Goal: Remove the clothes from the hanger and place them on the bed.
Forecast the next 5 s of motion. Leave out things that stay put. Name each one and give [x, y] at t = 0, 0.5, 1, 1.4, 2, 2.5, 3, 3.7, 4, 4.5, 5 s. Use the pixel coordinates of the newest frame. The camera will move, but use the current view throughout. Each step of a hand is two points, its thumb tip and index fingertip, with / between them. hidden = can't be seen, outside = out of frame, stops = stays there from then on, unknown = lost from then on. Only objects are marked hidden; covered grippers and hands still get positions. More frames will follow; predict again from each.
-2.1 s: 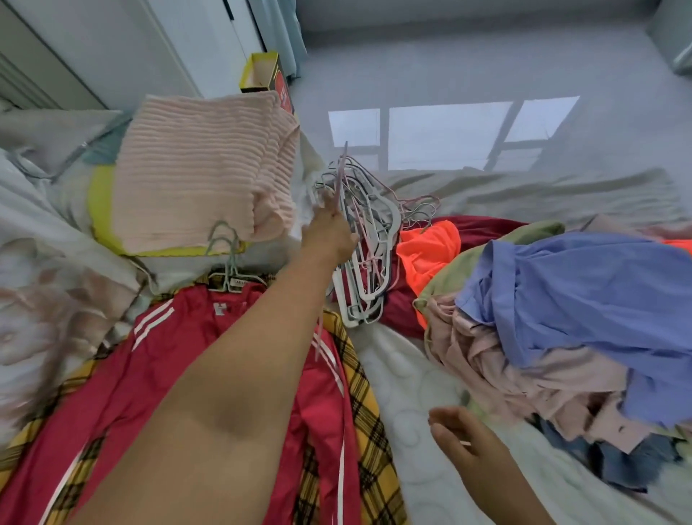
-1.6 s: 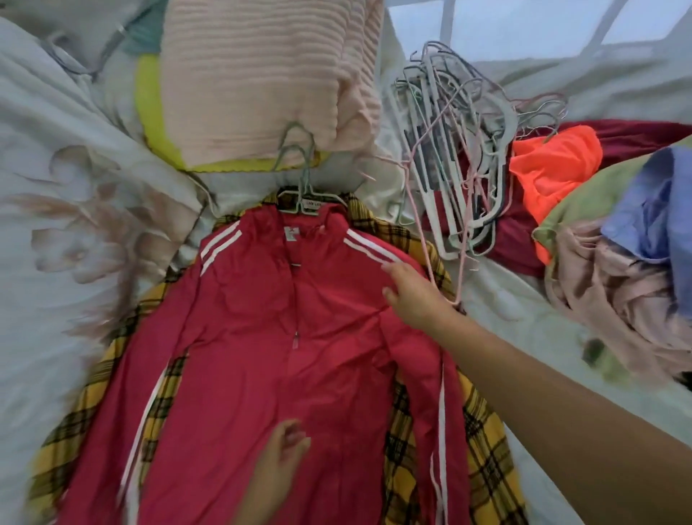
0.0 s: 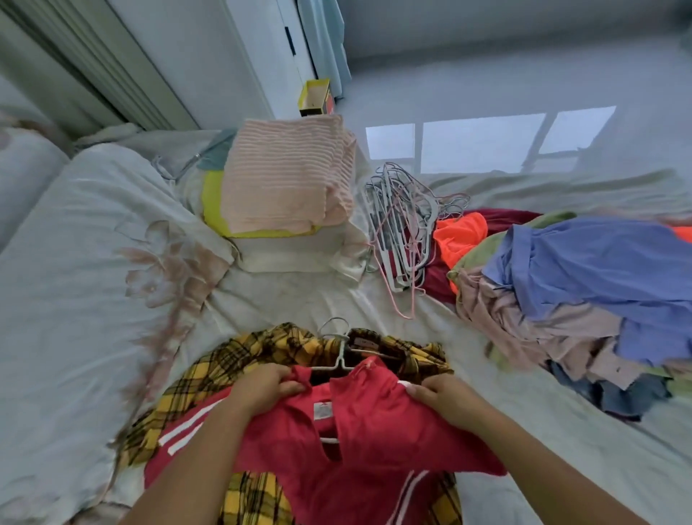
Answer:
red track jacket with white stripes: [341, 449] [322, 434] [321, 449] [335, 424] [480, 394] [462, 347] [449, 354] [671, 245] [632, 296] stops
gray-green wire hanger: [339, 366] [302, 347] [303, 375] [323, 322] [472, 260] [584, 219] outside outside [634, 196] [485, 271] [410, 229]
gray-green wire hanger: [357, 349] [357, 349] [356, 321] hidden hidden hidden hidden hidden hidden [355, 305] [355, 305]
left hand: [306, 386]/[297, 391] [265, 361]/[248, 372] [264, 382]/[256, 386] [259, 343]/[261, 338] [388, 280]/[371, 269] [282, 285]/[281, 272] [479, 278]/[484, 276] outside outside/[681, 144] [502, 210]/[539, 216] [363, 334]/[367, 336]
right hand: [404, 383]/[426, 408] [340, 346]/[345, 344] [309, 278]/[318, 276] [315, 322]/[317, 326] [523, 267]/[528, 286] outside outside unknown

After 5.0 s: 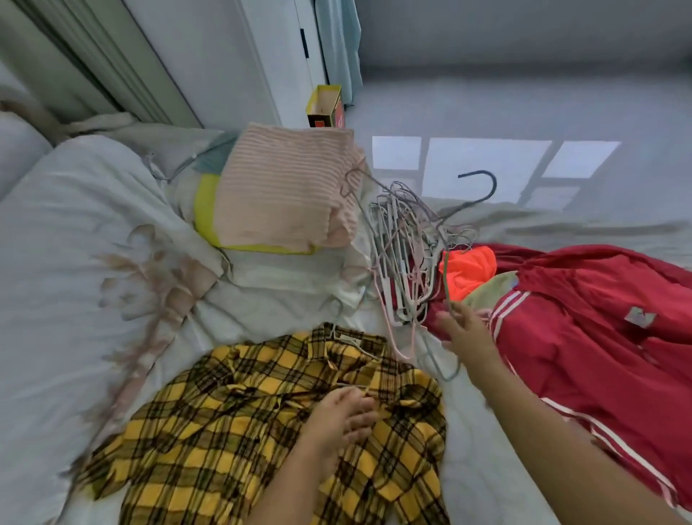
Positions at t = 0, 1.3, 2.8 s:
yellow plaid shirt: [276, 438] [383, 519] hidden
gray-green wire hanger: [346, 341] [372, 334] outside
left hand: [358, 388]/[362, 389] [350, 341]/[326, 331] outside
right hand: [441, 312]/[436, 309] [558, 435]/[522, 397] outside

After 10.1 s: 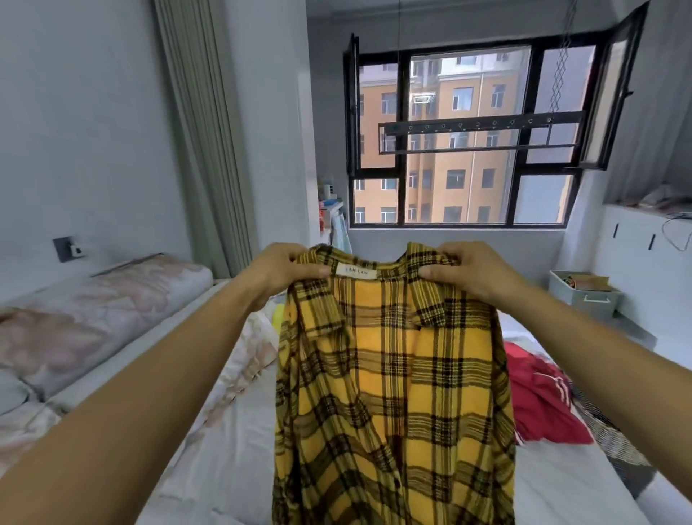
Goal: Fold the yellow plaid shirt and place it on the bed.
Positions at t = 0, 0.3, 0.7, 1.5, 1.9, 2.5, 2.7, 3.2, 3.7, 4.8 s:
yellow plaid shirt: [395, 401] [412, 388] [408, 406] [368, 387] [358, 396] [361, 432] [360, 435] [359, 423] [358, 418] [359, 416]
left hand: [331, 272]/[326, 270] [343, 296]/[335, 283] [346, 296]/[340, 294] [340, 307]/[323, 311] [339, 333]/[329, 335] [351, 410]/[348, 409] [355, 417]/[346, 416] [350, 407]/[350, 407] [355, 402]/[354, 401] [359, 401]/[359, 400]
right hand: [415, 267]/[420, 267] [439, 222]/[443, 232] [456, 262]/[462, 272] [402, 304]/[414, 314] [388, 335]/[392, 339] [366, 414]/[368, 413] [369, 417]/[371, 416] [359, 404]/[359, 403] [357, 400]/[356, 398] [358, 401]/[361, 395]

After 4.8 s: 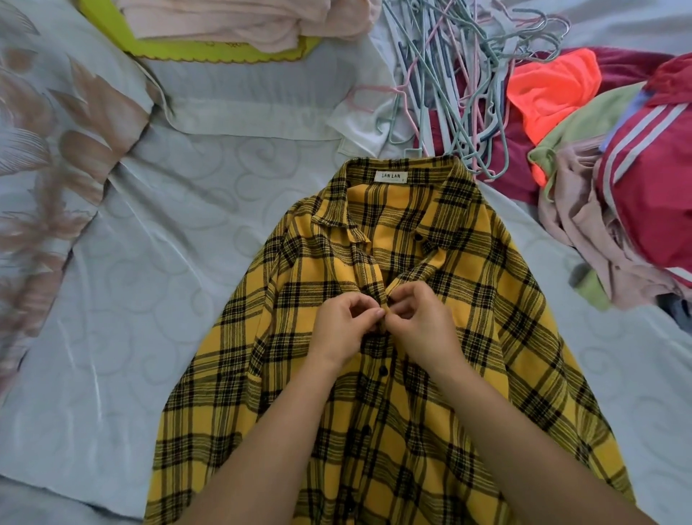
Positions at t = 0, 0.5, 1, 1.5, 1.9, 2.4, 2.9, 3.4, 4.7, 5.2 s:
yellow plaid shirt: [384, 368] [382, 364] [380, 355] [377, 354] [380, 354] [378, 356] [379, 350] [384, 341] [389, 358] [387, 376]
left hand: [382, 307]/[385, 309] [362, 313]/[369, 308] [360, 265]/[358, 261] [376, 252]/[374, 248] [369, 260]/[379, 259] [375, 262]/[375, 263] [371, 250]/[368, 252] [374, 235]/[366, 214] [375, 215]/[375, 207] [382, 246]/[390, 234]
right hand: [381, 308]/[390, 292] [394, 306]/[396, 297] [407, 268]/[413, 265] [383, 247]/[382, 248] [381, 255]/[378, 258] [376, 261]/[378, 253] [405, 245]/[405, 231] [398, 221]/[402, 209] [392, 202]/[391, 203] [396, 227]/[394, 232]

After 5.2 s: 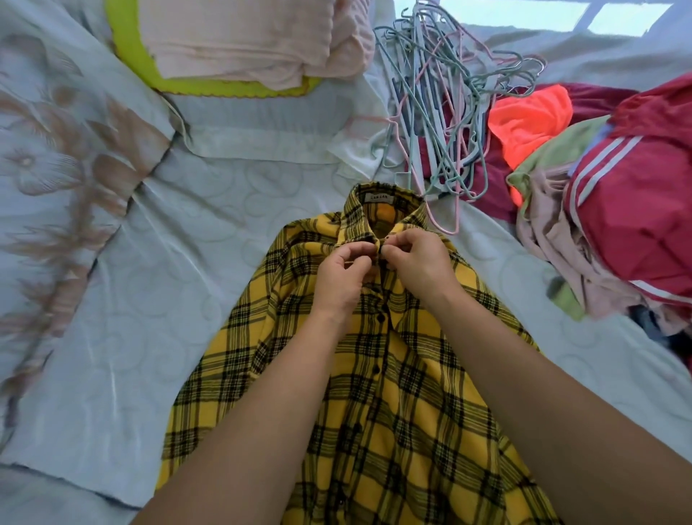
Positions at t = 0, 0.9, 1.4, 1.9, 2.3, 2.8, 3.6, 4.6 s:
yellow plaid shirt: [373, 373] [367, 371] [363, 368] [377, 371] [358, 384] outside hidden hidden
left hand: [371, 258]/[377, 248] [370, 255]/[372, 256] [369, 266]/[368, 271] [285, 250]/[270, 248] [181, 243]/[195, 237] [34, 381]/outside unknown
right hand: [382, 242]/[381, 246] [374, 248]/[378, 244] [374, 265]/[377, 256] [458, 298]/[468, 294] [489, 293]/[493, 306] outside/[641, 399] unknown

